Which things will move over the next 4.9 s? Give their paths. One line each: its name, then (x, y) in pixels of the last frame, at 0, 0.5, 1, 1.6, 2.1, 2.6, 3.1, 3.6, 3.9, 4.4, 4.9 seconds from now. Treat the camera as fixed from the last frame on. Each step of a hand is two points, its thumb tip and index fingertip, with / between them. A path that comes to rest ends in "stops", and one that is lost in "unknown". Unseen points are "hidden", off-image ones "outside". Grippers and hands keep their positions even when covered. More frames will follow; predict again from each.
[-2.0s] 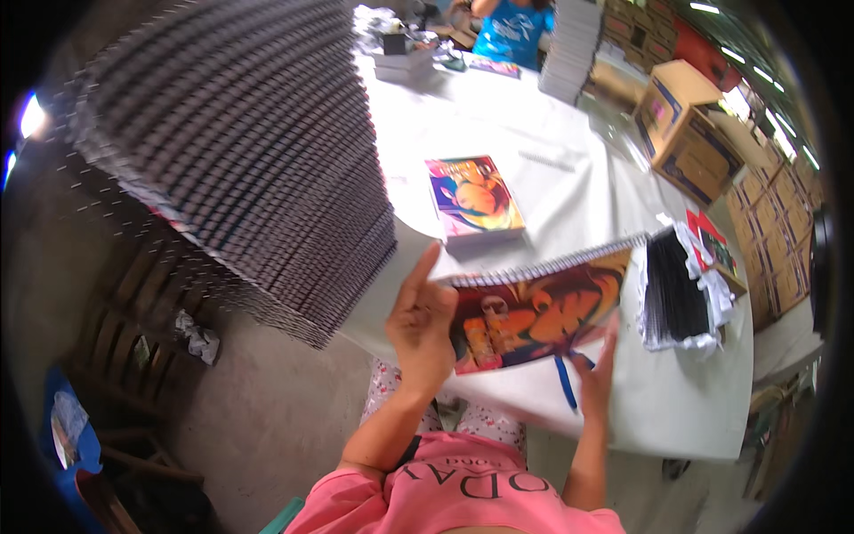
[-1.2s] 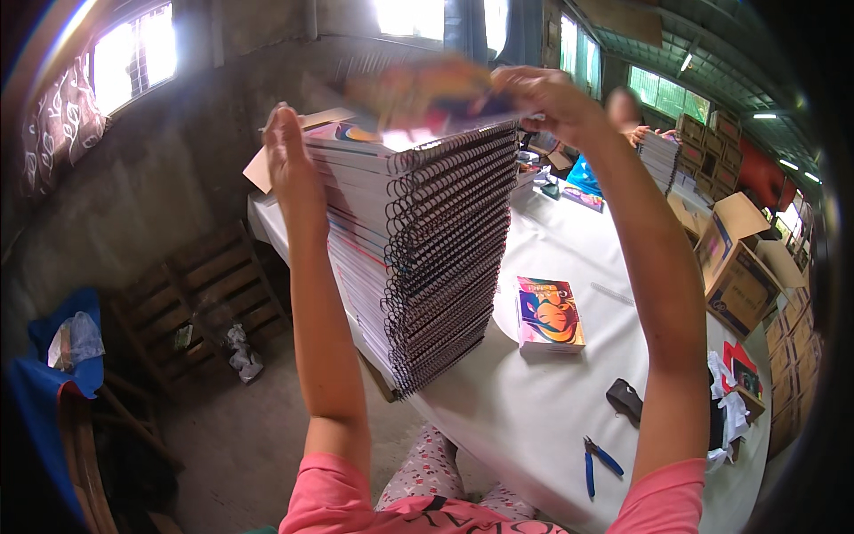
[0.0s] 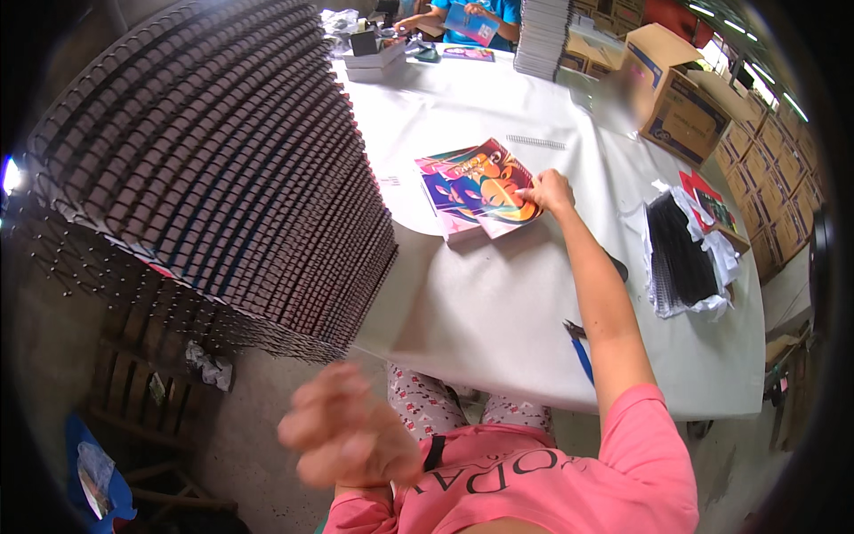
colorful cartoon-cover notebook: (494, 186) (490, 318) (487, 335) (495, 319) (493, 317) (492, 322) (493, 327) (488, 320) (479, 310) (540, 331) (527, 325)
black rubber pad: (618, 268) (618, 268) (618, 268) (618, 268) (618, 268) (618, 268) (601, 257) (604, 321) (571, 292) (586, 297) (580, 326)
black spiral binding coil: hidden hidden hidden (614, 307) (606, 319) (609, 337) (613, 357) (622, 368) (601, 342) (568, 319) (539, 320)
left hand: (424, 466)/(357, 443) (536, 320)/(526, 303) (541, 331)/(540, 318) (548, 320)/(559, 299) (557, 330)/(559, 305) (559, 330)/(549, 294) (558, 343)/(536, 322) (571, 337)/(535, 317) (571, 339)/(541, 273) (538, 330)/(493, 300) (531, 325)/(478, 284)
right hand: (517, 196)/(536, 190) (562, 340)/(555, 299) (659, 233)/(662, 231) (610, 321)/(608, 290) (598, 326)/(597, 309) (597, 335)/(600, 306) (612, 275)/(607, 255) (592, 328)/(591, 324) (572, 289)/(571, 288) (571, 293)/(560, 286) (564, 312)/(561, 309)

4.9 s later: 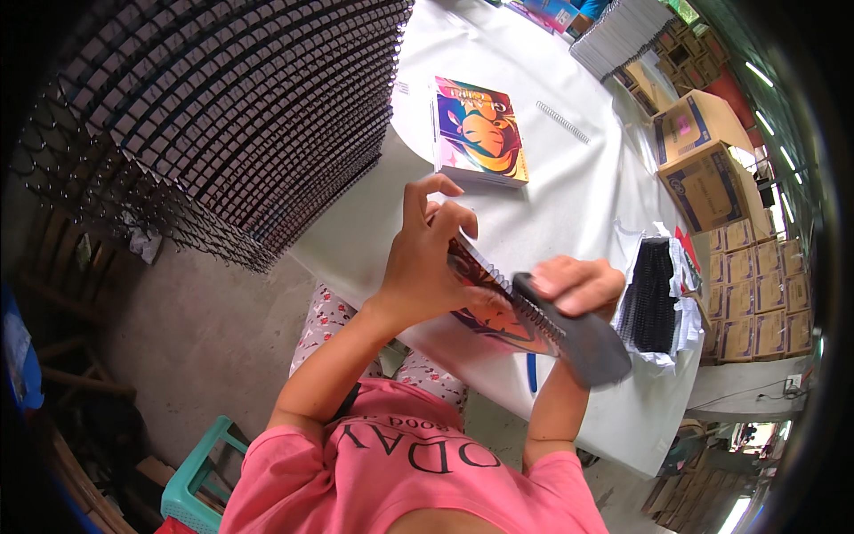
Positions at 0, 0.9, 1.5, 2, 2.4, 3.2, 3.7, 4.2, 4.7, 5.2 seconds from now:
colorful cartoon-cover notebook: (491, 296) (493, 286) (521, 232) (526, 234) (530, 267) hidden hidden hidden hidden hidden
blue-handled cutting pliers: (532, 368) (532, 368) (530, 326) (489, 311) (557, 332) (555, 347) stops
black rubber pad: (576, 334) (563, 242) stops
black spiral binding coil: (520, 302) (511, 254) (534, 224) (538, 226) (554, 224) hidden hidden hidden hidden hidden
left hand: (503, 301)/(464, 233) (455, 240)/(442, 230) (474, 264)/(486, 239) (465, 254)/(476, 226) (439, 226)/(437, 186) unknown
right hand: (551, 305)/(557, 303) (564, 304)/(585, 276) (502, 340)/(528, 305) (492, 332)/(488, 295) (543, 331)/(594, 304) unknown

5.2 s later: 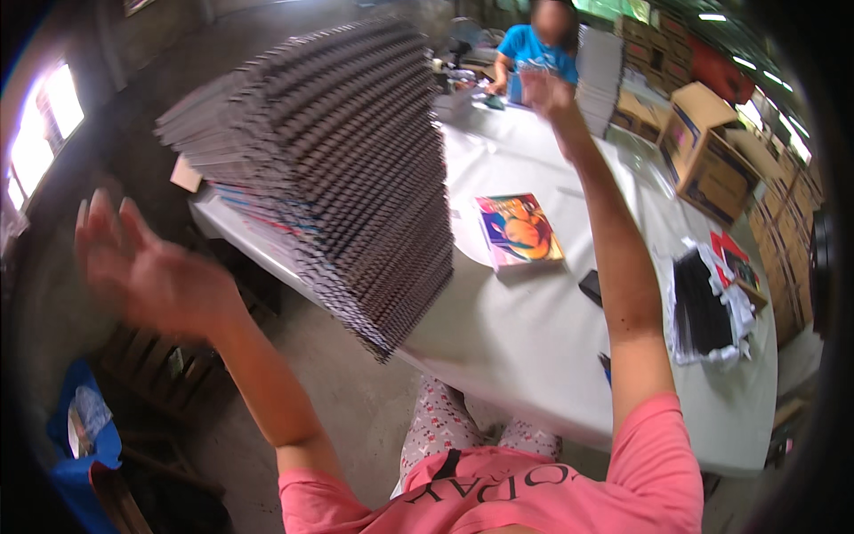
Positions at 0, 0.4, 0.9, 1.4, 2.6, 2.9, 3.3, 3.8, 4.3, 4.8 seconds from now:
colorful cartoon-cover notebook: (519, 230) (518, 231) (524, 332) (510, 341) (526, 346) (525, 347) (523, 349) (521, 350) (514, 355) (511, 359)
black rubber pad: (592, 286) (592, 286) (592, 286) (592, 286) (592, 286) (592, 286) (592, 286) (592, 286) (635, 366) (609, 372)
black spiral binding coil: hidden hidden hidden hidden (618, 342) (616, 355) (618, 357) (621, 355) (633, 365) (645, 375)
left hand: (115, 288)/(88, 230) (507, 364)/(514, 351) (502, 331)/(476, 290) (505, 335)/(462, 294) (570, 350)/(580, 327) (574, 351)/(580, 323) (578, 355)/(574, 331) (580, 354)/(561, 339) (582, 369)/(549, 355) (581, 371)/(560, 340)
right hand: (523, 92)/(519, 69) (542, 248)/(555, 244) (590, 337)/(593, 325) (546, 360)/(552, 350) (617, 353)/(615, 329) (616, 360)/(605, 349) (618, 365)/(607, 347) (607, 340)/(599, 324) (628, 352)/(616, 355) (602, 358)/(599, 350)

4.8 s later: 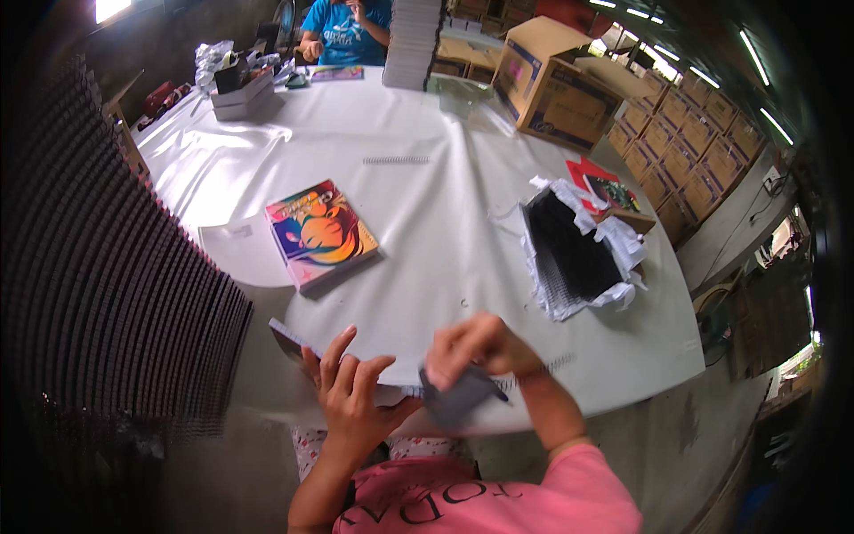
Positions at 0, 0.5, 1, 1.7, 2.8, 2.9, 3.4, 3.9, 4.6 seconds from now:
colorful cartoon-cover notebook: (354, 380) (346, 376) (393, 381) (405, 376) (347, 312) (347, 313) (354, 313) (354, 358) hidden
blue-handled cutting pliers: (481, 375) (481, 375) (481, 375) (481, 375) (440, 381) (386, 390) (366, 401) (463, 364) (465, 365)
black rubber pad: (460, 392) (398, 327) (419, 321) (379, 310) (482, 276) stops
black spiral binding coil: (514, 380) (445, 383) (421, 368) (412, 358) (345, 290) (346, 289) (357, 294) (357, 309) hidden
left hand: (429, 390)/(387, 366) (402, 378)/(350, 341) (409, 376)/(350, 353) (393, 364)/(316, 337) (331, 353)/(314, 343) (327, 354)/(312, 343) (330, 363)/(319, 346) (316, 360)/(255, 328) unknown
right hand: (449, 374)/(437, 372) (414, 336)/(399, 324) (408, 328)/(400, 328) (383, 329)/(366, 323) (427, 389)/(433, 353) (386, 400)/(381, 364) (371, 394)/(352, 384) (452, 347)/(488, 293) outside

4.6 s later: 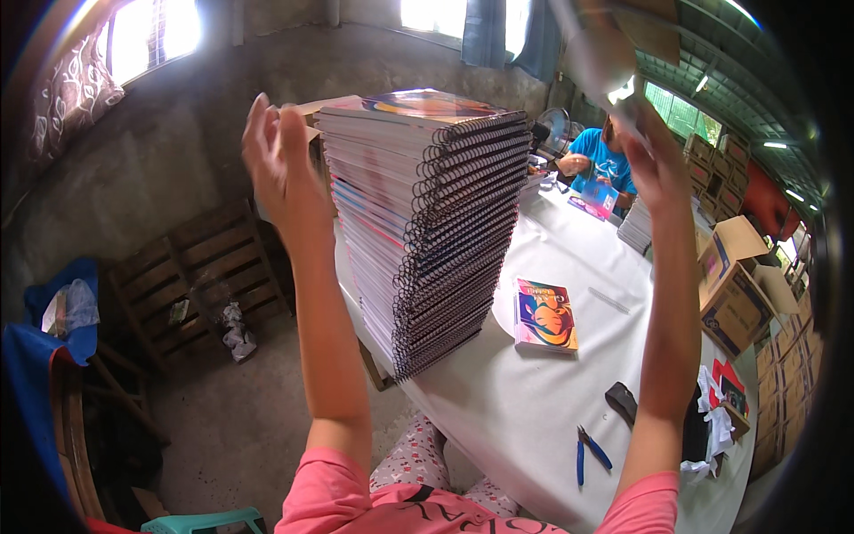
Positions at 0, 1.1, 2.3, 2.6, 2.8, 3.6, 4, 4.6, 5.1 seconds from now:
colorful cartoon-cover notebook: (598, 56) (416, 93) hidden hidden hidden hidden hidden hidden hidden
colorful cartoon-cover notebook: (546, 316) (546, 316) (566, 320) (579, 343) (561, 378) (571, 384) (568, 383) stops
black spiral binding coil: hidden hidden hidden hidden hidden hidden hidden (656, 410) (601, 418)
left hand: (285, 112)/(266, 101) (300, 90)/(320, 84) (512, 390)/(509, 368) (523, 371)/(499, 323) (499, 397)/(488, 362) (554, 417)/(554, 411) (556, 418)/(554, 406) (556, 416)/(568, 402) (560, 418)/(568, 399)
right hand: (646, 119)/(631, 103) (489, 78)/(485, 96) (578, 339)/(594, 333) (605, 363)/(612, 355) (577, 411)/(591, 394) (626, 422)/(640, 398) (658, 412)/(671, 404) (665, 405)/(668, 384) (608, 416)/(602, 413)

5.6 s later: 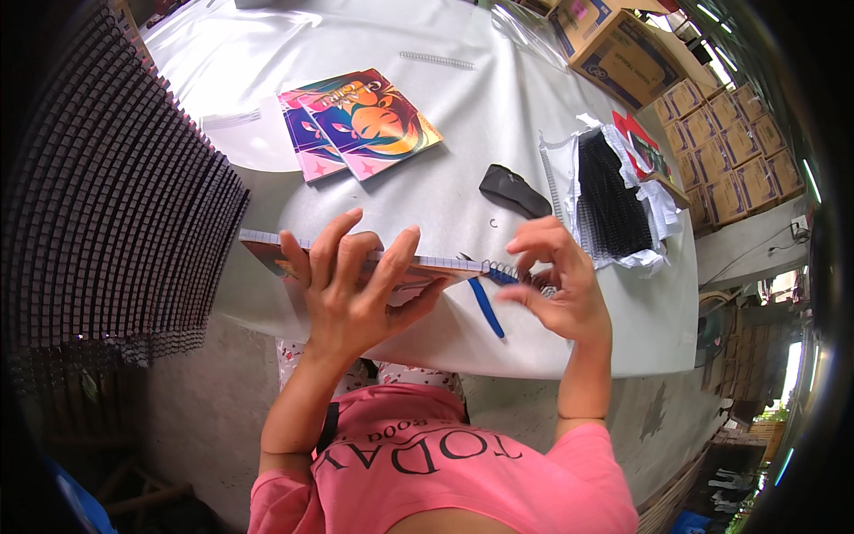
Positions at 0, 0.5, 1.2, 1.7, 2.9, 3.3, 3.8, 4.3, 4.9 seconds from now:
colorful cartoon-cover notebook: (360, 267) (364, 283) (351, 276) (340, 274) (393, 290) (400, 293) (408, 286) (355, 221) (357, 211)
blue-handled cutting pliers: (487, 290) (487, 290) (487, 290) (487, 290) (487, 290) (487, 290) (487, 290) (481, 287) (344, 342)
black rubber pad: (515, 192) (516, 190) (507, 276) (525, 322) (335, 270) (339, 289) (415, 177) (455, 196) (455, 196)
black spiral binding coil: (514, 274) (510, 320) (531, 318) (487, 307) (438, 282) (455, 287) (419, 262) (366, 196) (366, 194)
left hand: (430, 279)/(419, 239) (438, 303)/(398, 288) (449, 301)/(392, 285) (449, 314)/(397, 229) (388, 277)/(300, 225) (388, 278)/(302, 230) (345, 251)/(310, 242) (330, 247)/(307, 228) (322, 265)/(308, 245)
right hand: (506, 280)/(512, 255) (536, 205)/(530, 180) (475, 264)/(469, 258) (473, 270)/(470, 272) (408, 241)/(383, 225) (379, 239)/(353, 223) (469, 195)/(453, 164) (475, 300)/(483, 272) (369, 341)/(359, 292)

